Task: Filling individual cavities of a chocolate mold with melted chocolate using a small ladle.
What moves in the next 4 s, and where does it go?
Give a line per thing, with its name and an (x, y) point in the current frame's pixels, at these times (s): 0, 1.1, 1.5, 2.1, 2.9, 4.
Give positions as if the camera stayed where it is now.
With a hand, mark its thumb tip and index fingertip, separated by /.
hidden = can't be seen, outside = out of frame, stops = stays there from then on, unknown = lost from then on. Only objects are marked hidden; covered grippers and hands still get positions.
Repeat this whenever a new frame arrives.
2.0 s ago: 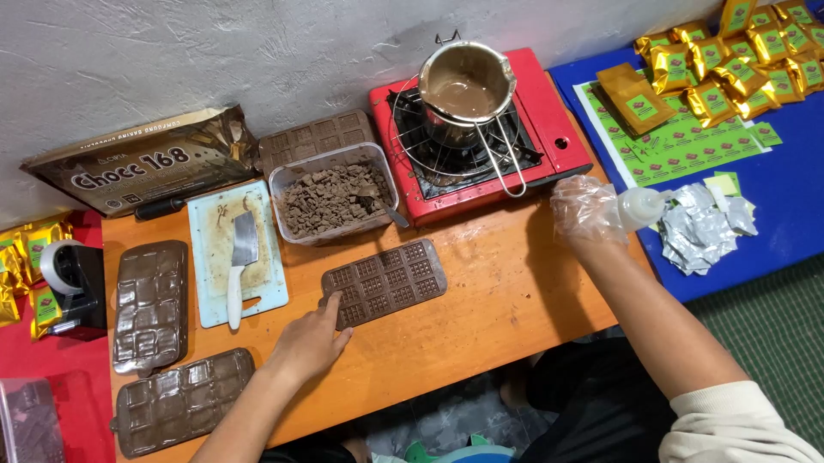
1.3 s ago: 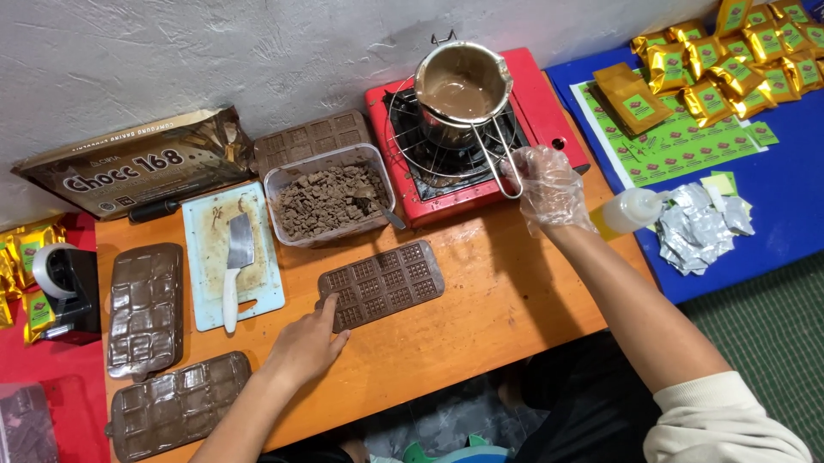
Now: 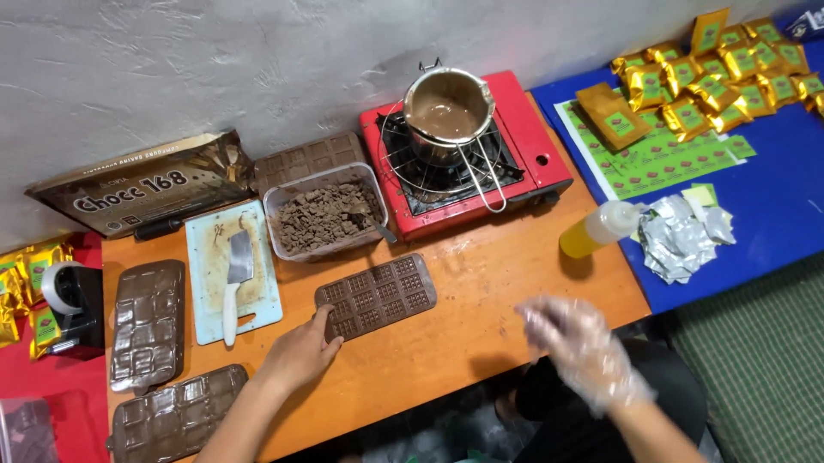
small steel melting pot with wire handle: (448, 108) (446, 105) (446, 104) (464, 86) (458, 92) (460, 85)
right hand: (529, 317)/(517, 313) (477, 188)/(467, 194) (478, 181)/(478, 201) (499, 173)/(493, 194) (491, 174)/(484, 187) (486, 181)/(475, 182)

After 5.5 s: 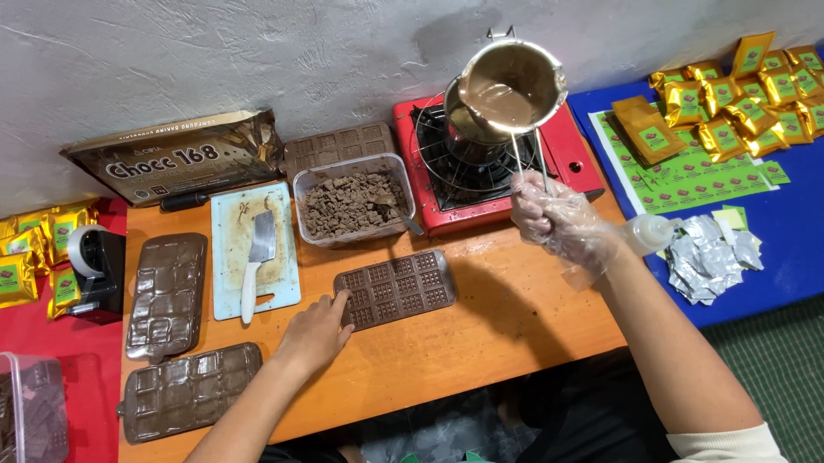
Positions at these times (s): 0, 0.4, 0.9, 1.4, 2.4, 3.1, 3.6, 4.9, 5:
small steel melting pot with wire handle: (511, 86) (503, 78) (520, 70) (493, 90) (494, 92) (506, 82) (502, 92) (451, 210) (453, 213)
left hand: (348, 329)/(343, 295) (348, 328)/(344, 296) (348, 327)/(343, 296) (348, 328)/(343, 297) (349, 328)/(344, 297) (348, 329)/(343, 297) (344, 314)/(340, 278) stops
right hand: (525, 185)/(515, 179) (558, 149)/(519, 172) (538, 159)/(515, 167) (513, 169)/(496, 172) (508, 156)/(512, 187) (522, 172)/(535, 192) (521, 182)/(534, 199) (490, 291)/(500, 308) (493, 292)/(501, 310)

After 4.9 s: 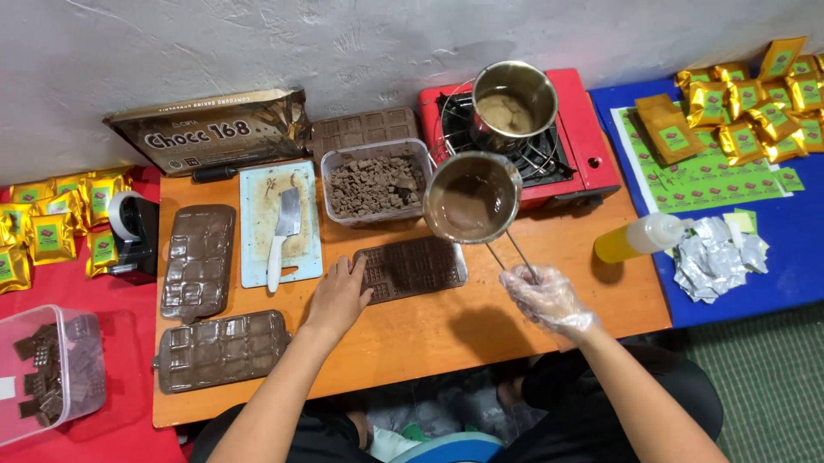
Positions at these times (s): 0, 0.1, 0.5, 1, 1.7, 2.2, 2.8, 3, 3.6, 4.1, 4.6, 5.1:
small steel melting pot with wire handle: (472, 198) (475, 202) (487, 213) (488, 202) (484, 202) (490, 202) (496, 202) (492, 199) (482, 204) (480, 205) (485, 214) (476, 212)
clear plastic tub of chopped chocolate: (377, 183) (377, 183) (377, 183) (377, 183) (354, 188) stops
metal spoon: (431, 205) (431, 205) (431, 205) (431, 205) (403, 207) (404, 208) (404, 209) (404, 209) (349, 203) (324, 209) (340, 204) (340, 204)
left hand: (369, 289)/(360, 261) (369, 290)/(362, 261) (369, 292)/(364, 262) (325, 213)/(319, 211) (301, 217)/(297, 203) (320, 228)/(308, 211) (356, 289)/(354, 278) (375, 247)/(370, 239) (328, 225)/(330, 219) (293, 228)/(279, 229) (361, 279)/(356, 260) (358, 288)/(357, 263)
right hand: (505, 277)/(513, 294) (507, 278)/(514, 296) (523, 284)/(532, 300) (522, 268)/(538, 286) (516, 282)/(532, 291) (522, 277)/(534, 289) (528, 274)/(540, 288) (526, 273)/(536, 286) (519, 279)/(531, 290) (519, 279)/(529, 291) (526, 283)/(536, 302) (512, 281)/(526, 296)

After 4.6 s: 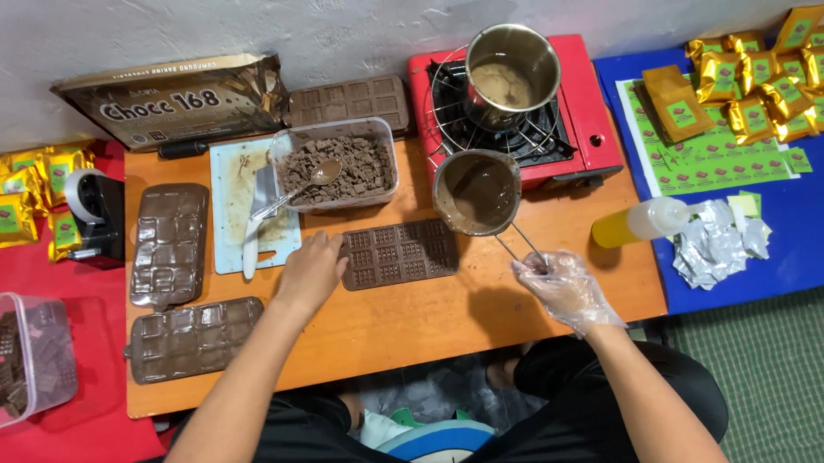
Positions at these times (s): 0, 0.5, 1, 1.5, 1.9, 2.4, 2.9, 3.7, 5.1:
small steel melting pot with wire handle: (476, 193) (467, 191) (470, 190) (458, 197) (463, 190) (456, 185) stops
right hand: (517, 268)/(528, 288) (503, 266)/(518, 281) (507, 269)/(526, 285) (500, 272)/(518, 285) (508, 265)/(524, 279) (507, 255)/(526, 265) (509, 248)/(526, 255) stops

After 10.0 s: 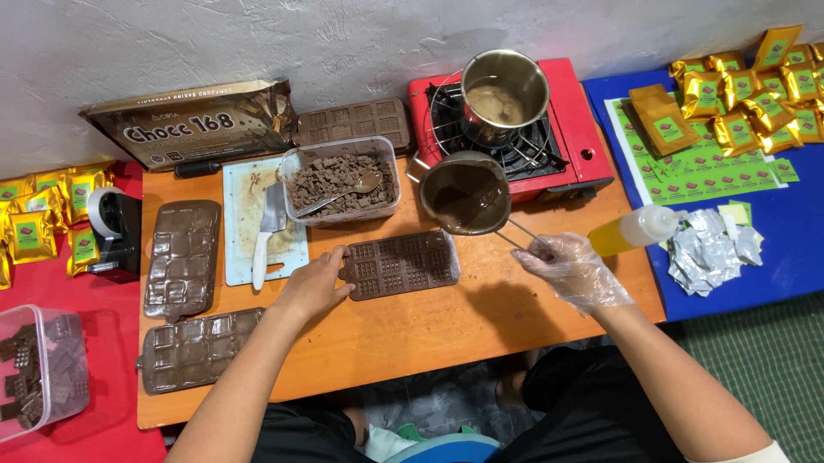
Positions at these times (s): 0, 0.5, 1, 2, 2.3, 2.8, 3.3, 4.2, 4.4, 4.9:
small steel melting pot with wire handle: (465, 194) (464, 203) (462, 210) (459, 213) (459, 214) (461, 215) (469, 209) (475, 203) (475, 201) (467, 204)
right hand: (517, 257)/(534, 265) (520, 265)/(535, 272) (521, 265)/(537, 271) (520, 268)/(537, 272) (522, 267)/(539, 273) (525, 267)/(542, 274) (529, 266)/(548, 275) (526, 261)/(542, 270) (525, 262)/(543, 273) (522, 266)/(531, 267)

